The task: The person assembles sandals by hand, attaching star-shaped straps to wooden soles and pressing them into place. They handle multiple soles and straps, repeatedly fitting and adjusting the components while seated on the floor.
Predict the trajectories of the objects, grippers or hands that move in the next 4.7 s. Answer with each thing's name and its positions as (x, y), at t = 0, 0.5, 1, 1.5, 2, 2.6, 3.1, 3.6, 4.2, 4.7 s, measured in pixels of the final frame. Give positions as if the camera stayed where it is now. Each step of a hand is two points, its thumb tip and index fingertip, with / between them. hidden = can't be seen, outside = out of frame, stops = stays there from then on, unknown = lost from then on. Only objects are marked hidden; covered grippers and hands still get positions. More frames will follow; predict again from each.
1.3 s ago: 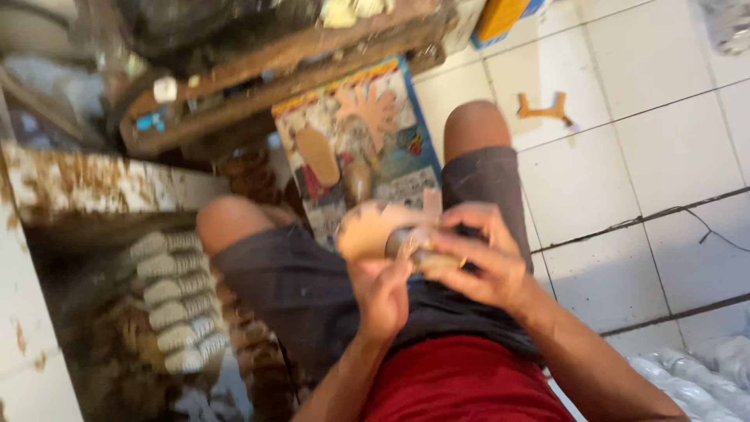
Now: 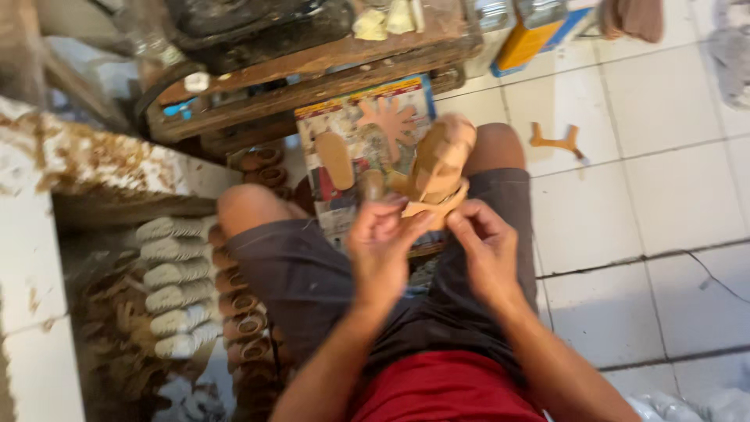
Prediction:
tan strapped sandal on a shoe last: (441, 170) (294, 258) (302, 255) (299, 255) (309, 254) (327, 271) (339, 277) (344, 262) (355, 226) (377, 241)
left hand: (425, 220)/(408, 208) (296, 263)/(285, 253) (300, 256)/(291, 252) (299, 259)/(291, 253) (311, 277)/(297, 261) (320, 304)/(305, 299) (326, 308)/(309, 300) (331, 303)/(311, 294) (312, 272)/(344, 260) (338, 264)/(387, 252)
right hand: (447, 211)/(445, 212) (304, 258)/(294, 249) (296, 237)/(291, 231) (304, 252)/(303, 244) (312, 268)/(288, 224) (329, 299)/(328, 262) (326, 266)/(313, 258) (359, 252)/(323, 225) (318, 194)/(319, 211) (347, 207)/(363, 205)

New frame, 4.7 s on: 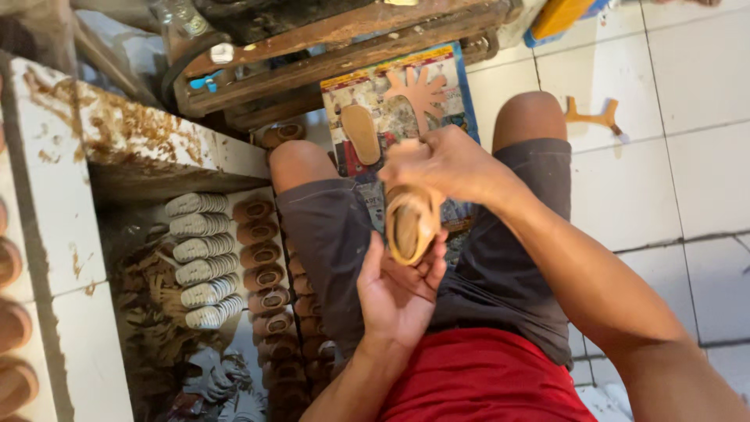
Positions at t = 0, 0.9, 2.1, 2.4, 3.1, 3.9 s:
tan strapped sandal on a shoe last: (411, 209) (359, 219) (360, 230) (365, 190) (432, 161) (410, 204)
left hand: (370, 232)/(421, 220) (348, 247)/(332, 238) (352, 252)/(339, 243) (367, 230)/(329, 229) (423, 197)/(398, 149) (367, 175)/(415, 168)
right hand: (382, 171)/(396, 171) (347, 206)/(334, 199) (355, 226)/(348, 209) (410, 156)/(411, 116) (439, 187)/(425, 160) (470, 199)/(462, 178)

